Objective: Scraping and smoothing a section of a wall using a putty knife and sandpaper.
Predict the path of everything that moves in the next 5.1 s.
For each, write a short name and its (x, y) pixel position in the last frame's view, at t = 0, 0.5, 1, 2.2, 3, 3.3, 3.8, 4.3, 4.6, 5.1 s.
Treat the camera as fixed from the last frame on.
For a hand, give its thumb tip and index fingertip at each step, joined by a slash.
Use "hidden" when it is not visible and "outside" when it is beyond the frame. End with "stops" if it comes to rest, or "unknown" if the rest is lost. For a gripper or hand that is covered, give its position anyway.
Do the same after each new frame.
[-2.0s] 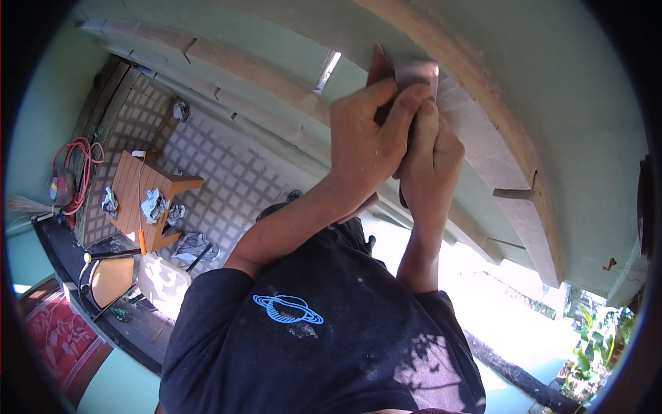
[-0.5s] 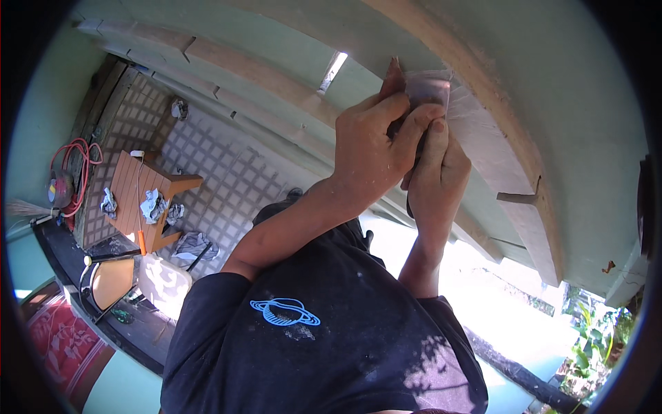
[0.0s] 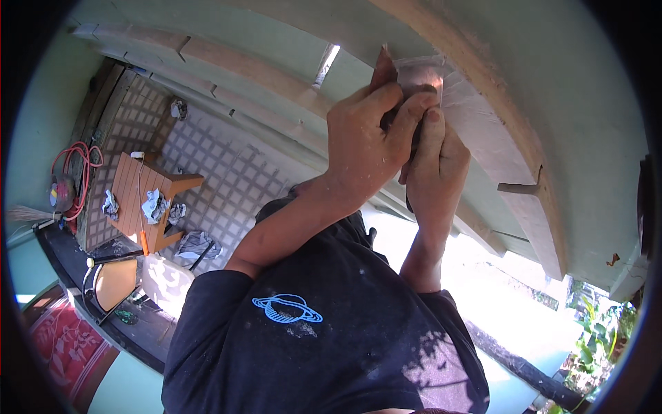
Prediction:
putty knife with black and yellow handle: (420, 87) (416, 78) (417, 81) (421, 72) (420, 88) (420, 89) (419, 85) (418, 82) (423, 76) (421, 82)
folded brown sandpaper: (384, 70) (380, 65) (383, 67) (383, 57) (385, 72) (387, 73) (383, 68) (382, 62) (384, 55) (385, 62)

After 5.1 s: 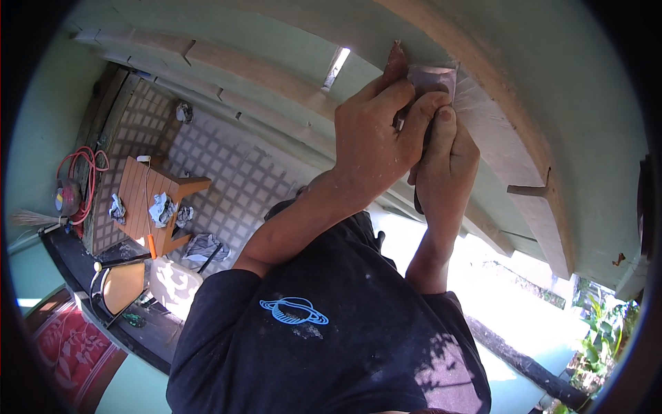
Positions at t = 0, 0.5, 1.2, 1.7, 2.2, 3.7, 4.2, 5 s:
putty knife with black and yellow handle: (431, 86) (430, 93) (430, 87) (429, 84) (428, 85) (397, 150) (370, 118) (378, 100)
folded brown sandpaper: (396, 66) (396, 77) (395, 67) (392, 66) (394, 69) (351, 148) (317, 100) (309, 85)
left hand: (433, 96)/(426, 98) (432, 103)/(427, 101) (433, 99)/(425, 98) (432, 97)/(422, 100) (432, 96)/(424, 99) (361, 194)/(350, 176) (315, 149)/(309, 132) (290, 129)/(307, 112)
right hand: (440, 112)/(414, 120) (442, 115)/(416, 119) (441, 113)/(415, 119) (440, 113)/(414, 122) (441, 110)/(414, 122) (451, 134)/(415, 132) (438, 112)/(422, 105) (380, 77)/(438, 97)

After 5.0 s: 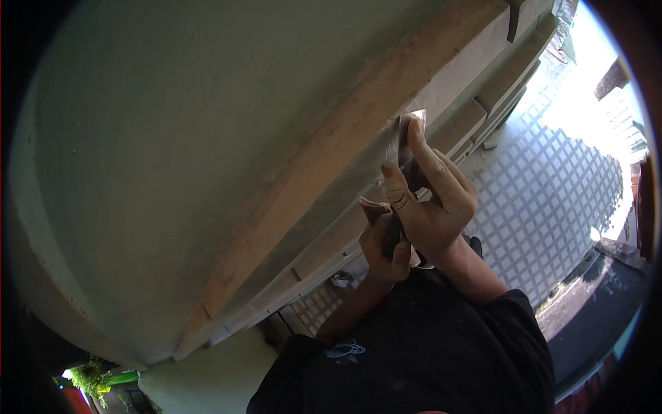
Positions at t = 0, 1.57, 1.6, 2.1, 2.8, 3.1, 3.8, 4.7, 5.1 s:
putty knife with black and yellow handle: (404, 166) (406, 168) (407, 173) (411, 183) (409, 181) (403, 183) (406, 188) (399, 194) (400, 193)
folded brown sandpaper: (373, 210) (376, 197) (376, 197) (385, 199) (385, 200) (380, 205) (375, 218) (366, 220) (368, 217)
left hand: (406, 242)/(397, 216) (405, 232)/(401, 212) (403, 230)/(400, 211) (400, 233)/(407, 221) (406, 235)/(409, 209) (406, 231)/(406, 214) (412, 243)/(400, 216) (398, 246)/(393, 229) (412, 243)/(395, 217)
right hand: (386, 172)/(414, 125) (412, 163)/(431, 111) (423, 160)/(441, 109) (419, 130)/(396, 146) (419, 108)/(398, 144) (410, 127)/(393, 168) (427, 131)/(399, 182) (416, 133)/(390, 185) (417, 120)/(391, 177)

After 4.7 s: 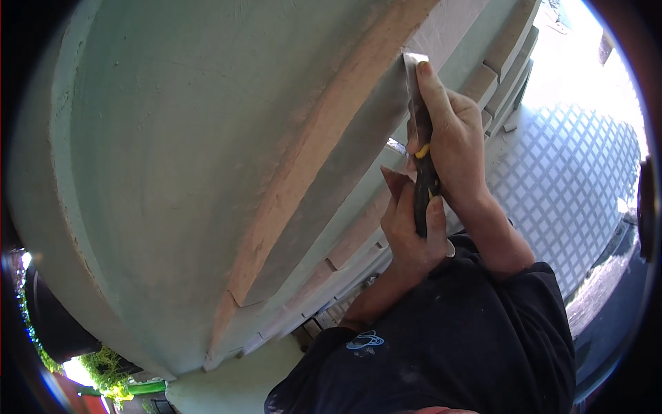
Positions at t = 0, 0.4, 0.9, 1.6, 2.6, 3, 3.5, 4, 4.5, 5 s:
putty knife with black and yellow handle: (423, 143) (424, 141) (426, 150) (430, 140) (431, 137) (431, 151) (446, 138) (412, 177) (408, 176) (399, 189)
folded brown sandpaper: (395, 181) (397, 177) (403, 185) (407, 174) (411, 172) (409, 187) (421, 167) (400, 189) (398, 183) (387, 186)
left hand: (432, 201)/(424, 191) (445, 197)/(424, 175) (448, 201)/(426, 173) (454, 199)/(436, 174) (458, 203)/(436, 171) (456, 200)/(435, 176) (461, 186)/(441, 169) (432, 232)/(424, 195) (426, 231)/(424, 211) (427, 230)/(417, 229)
right hand: (425, 72)/(413, 131) (422, 60)/(412, 123) (422, 67)/(418, 131) (423, 56)/(417, 125) (424, 46)/(418, 116) (425, 53)/(418, 122) (450, 59)/(436, 112) (416, 118)/(404, 164) (420, 112)/(402, 160) (413, 122)/(392, 177)

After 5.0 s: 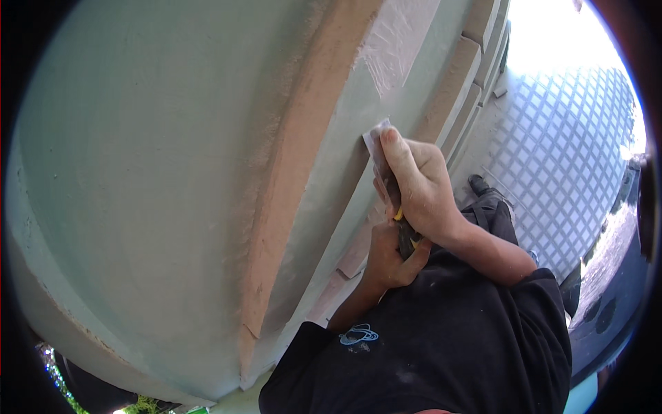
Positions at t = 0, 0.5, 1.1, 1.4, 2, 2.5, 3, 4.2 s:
putty knife with black and yellow handle: (393, 197) (401, 194) (403, 163) (401, 158) (350, 235) (359, 250) (255, 374) (263, 360)
folded brown sandpaper: (381, 191) (389, 191) (394, 186) (393, 178) (414, 210) (413, 197) (454, 44) (424, 53)
left hand: (431, 233)/(422, 230) (436, 240)/(428, 236) (422, 218)/(419, 220) (423, 208)/(416, 208) (405, 249)/(409, 216) (400, 272)/(401, 203) (270, 364)/(281, 341) (267, 343)/(262, 327)
right hand: (395, 122)/(383, 188) (397, 119)/(389, 182) (410, 85)/(395, 148) (406, 80)/(392, 141) (409, 235)/(381, 182) (442, 205)/(412, 171) (458, 47)/(458, 10) (410, 30)/outside

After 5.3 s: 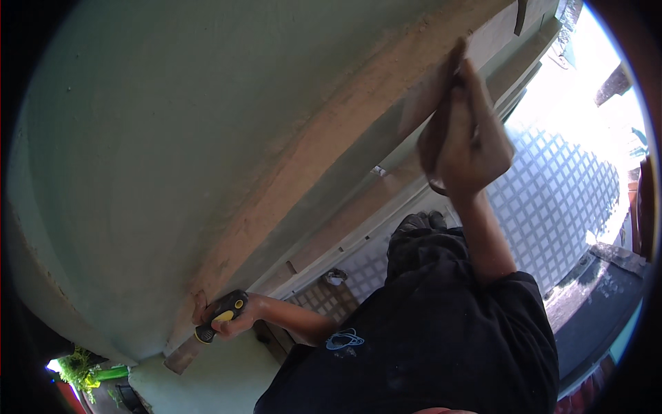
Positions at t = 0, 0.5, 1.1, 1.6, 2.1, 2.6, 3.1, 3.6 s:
folded brown sandpaper: (439, 114) (402, 159) (398, 143) (428, 119) (402, 144) (444, 88) (404, 132) (376, 161)
right hand: (460, 90)/(468, 65) (417, 128)/(416, 102) (397, 142)/(404, 110) (441, 109)/(462, 69) (407, 150)/(426, 112) (429, 113)/(453, 74) (389, 149)/(417, 107) (400, 162)/(402, 126)

